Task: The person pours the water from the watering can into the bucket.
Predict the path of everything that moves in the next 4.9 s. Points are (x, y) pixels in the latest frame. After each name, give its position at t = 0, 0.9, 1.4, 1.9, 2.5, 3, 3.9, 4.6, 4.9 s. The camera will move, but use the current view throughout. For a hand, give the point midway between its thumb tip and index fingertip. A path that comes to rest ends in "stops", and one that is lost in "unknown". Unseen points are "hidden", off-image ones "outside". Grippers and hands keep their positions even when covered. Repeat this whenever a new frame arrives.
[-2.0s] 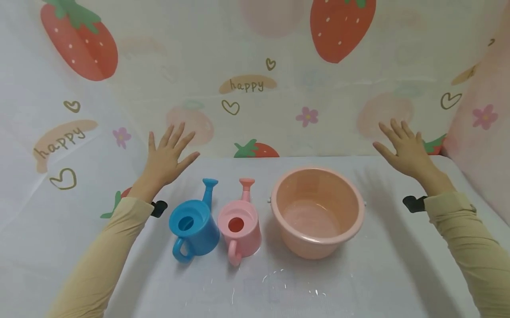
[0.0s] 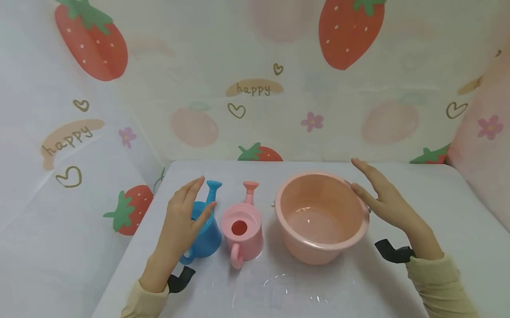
left hand: (209, 190) (216, 219) (221, 229) (227, 232) (230, 239) (234, 240) (234, 240) (229, 238) (227, 238)
right hand: (341, 173) (328, 184) (328, 184) unknown

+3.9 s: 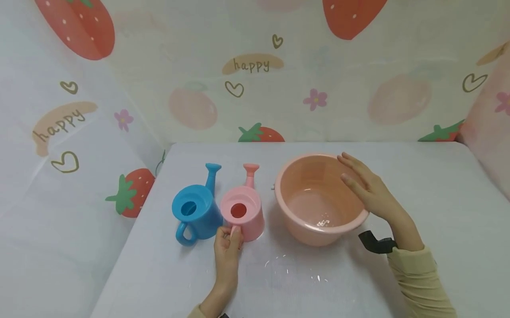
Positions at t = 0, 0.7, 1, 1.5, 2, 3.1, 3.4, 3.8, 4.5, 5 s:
pink watering can: (242, 214) (239, 213) (238, 213) (238, 210) (234, 207) (240, 202) (240, 199) (240, 197) stops
left hand: (234, 224) (229, 223) (227, 223) (223, 218) (214, 215) (213, 203) (213, 199) (212, 196) (214, 192) (215, 190)

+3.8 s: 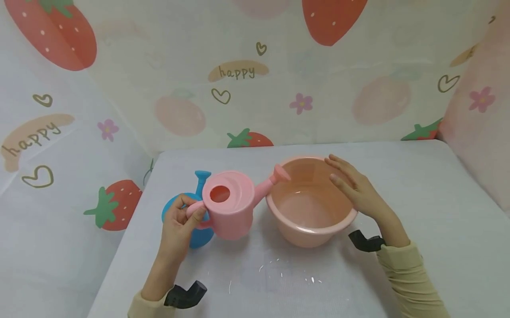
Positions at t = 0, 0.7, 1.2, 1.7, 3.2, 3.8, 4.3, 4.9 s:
left hand: (202, 204) (203, 200) (204, 198) (203, 197) (206, 194) stops

